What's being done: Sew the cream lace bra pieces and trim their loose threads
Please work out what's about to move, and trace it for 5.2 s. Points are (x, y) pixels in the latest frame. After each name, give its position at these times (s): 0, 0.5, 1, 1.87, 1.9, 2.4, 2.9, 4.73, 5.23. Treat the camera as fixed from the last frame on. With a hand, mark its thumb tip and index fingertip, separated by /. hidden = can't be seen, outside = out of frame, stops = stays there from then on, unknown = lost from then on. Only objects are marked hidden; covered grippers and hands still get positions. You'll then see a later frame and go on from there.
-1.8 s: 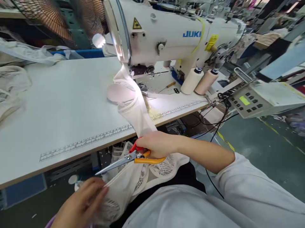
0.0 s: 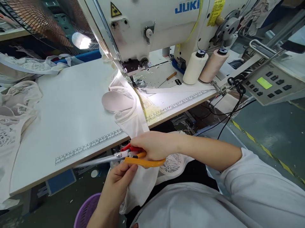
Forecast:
scissors with orange and red handles: (125, 156) (156, 174) (149, 171) (150, 160) (150, 160) (181, 142) (150, 170) (169, 162) (180, 165)
cream lace bra: (149, 174) (137, 182) (137, 186) (147, 184) (147, 184) (148, 174) (145, 186) (146, 177) (148, 180)
left hand: (137, 165)/(139, 168) (128, 168)/(130, 171) (134, 168)/(133, 178) (146, 172)/(145, 162) (146, 172)/(145, 163) (132, 172)/(134, 175) (135, 175)/(141, 180) (122, 170)/(114, 190) (123, 170)/(121, 158)
right hand: (139, 165)/(140, 155) (158, 198)/(168, 180) (148, 199)/(159, 180) (147, 177)/(150, 165) (148, 176)/(150, 165) (177, 145)/(181, 144) (157, 175)/(155, 169) (171, 171)/(172, 164) (174, 170)/(181, 167)

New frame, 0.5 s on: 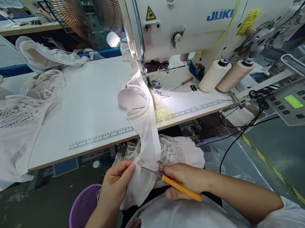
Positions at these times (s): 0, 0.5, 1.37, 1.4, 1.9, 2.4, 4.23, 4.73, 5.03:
scissors with orange and red handles: (162, 176) (155, 172) (159, 161) (159, 161) (192, 148) (156, 171) (177, 167) (189, 171) (191, 173)
cream lace bra: (144, 181) (144, 185) (155, 184) (154, 185) (155, 175) (150, 186) (153, 178) (155, 181) (159, 180)
left hand: (137, 165)/(138, 168) (142, 166)/(141, 176) (154, 172)/(154, 162) (154, 172)/(154, 163) (139, 170)/(140, 173) (142, 173)/(146, 179) (132, 166)/(122, 184) (132, 166)/(131, 154) (138, 165)/(134, 151)
right hand: (163, 201)/(174, 185) (153, 200)/(165, 182) (155, 177)/(159, 166) (156, 177)/(160, 166) (188, 150)/(192, 150) (163, 177)/(162, 171) (178, 176)/(180, 169) (182, 176)/(189, 174) (183, 180)/(190, 176)

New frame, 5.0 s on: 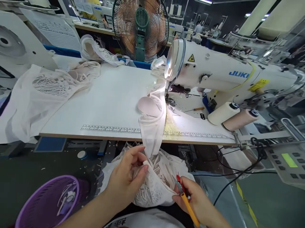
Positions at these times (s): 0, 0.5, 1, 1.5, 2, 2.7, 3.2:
scissors with orange and red handles: (183, 193) (199, 172) (192, 163) (178, 174) (174, 175) (174, 172) (163, 193)
cream lace bra: (153, 187) (172, 190) (167, 188) (160, 185) (155, 188) (152, 186) (146, 180)
left hand: (142, 164)/(144, 148) (167, 171)/(172, 154) (172, 167)/(171, 179) (169, 161)/(162, 170) (166, 160)/(158, 168) (162, 158)/(154, 167) (153, 157)/(150, 161)
right hand: (173, 198)/(181, 196) (181, 178)/(184, 171) (173, 167)/(180, 165) (183, 194)/(179, 186) (172, 193)/(178, 185) (169, 182)/(178, 186) (168, 196)/(169, 193)

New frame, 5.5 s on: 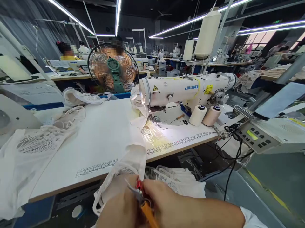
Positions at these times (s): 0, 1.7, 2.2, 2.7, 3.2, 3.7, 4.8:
scissors with orange and red handles: (142, 199) outside (149, 193) (152, 182) (147, 171) (145, 179) (160, 202)
cream lace bra: (123, 172) (150, 227) (143, 223) (160, 207) (161, 199) (160, 204) (148, 210)
right hand: outside/(135, 208) outside/(127, 225) (157, 200)/(161, 192) (162, 187)/(164, 181) (157, 183)/(160, 175) (155, 186)/(159, 177) outside/(173, 215)

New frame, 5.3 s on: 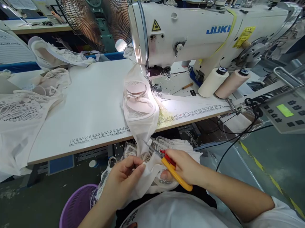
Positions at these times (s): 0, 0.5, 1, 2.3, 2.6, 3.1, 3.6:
scissors with orange and red handles: (163, 160) (171, 155) (199, 152) (170, 176) (177, 179) (178, 173) (177, 171)
cream lace bra: (149, 175) (161, 174) (160, 169) (142, 182) (143, 186) (148, 179) (149, 178)
left hand: (146, 165)/(144, 169) (155, 168)/(155, 163) (141, 170)/(142, 172) (125, 175)/(123, 181) (128, 177)/(128, 177) unknown
right hand: (156, 179)/(168, 167) (169, 162)/(171, 157) (194, 154)/(194, 153) (176, 178)/(172, 178) (180, 182)/(178, 181) (173, 173)/(174, 172) (170, 174)/(176, 172)

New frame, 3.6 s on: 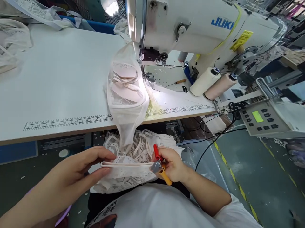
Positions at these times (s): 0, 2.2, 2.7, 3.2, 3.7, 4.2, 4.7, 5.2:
scissors with orange and red handles: (160, 167) (124, 193) (164, 168) (176, 152) (176, 154) (152, 150) stops
cream lace bra: (129, 174) (76, 204) (117, 174) (125, 159) (131, 158) (129, 161) (124, 163) (126, 164)
left hand: (111, 162)/(112, 161) (58, 175)/(63, 171) (95, 150)/(93, 149) unknown
right hand: (153, 169)/(159, 168) (131, 191)/(133, 192) (167, 170)/(169, 172) (167, 152)/(170, 152) (170, 156)/(175, 156) (154, 170)/(157, 157) (154, 164)/(157, 161) (150, 168)/(160, 157)

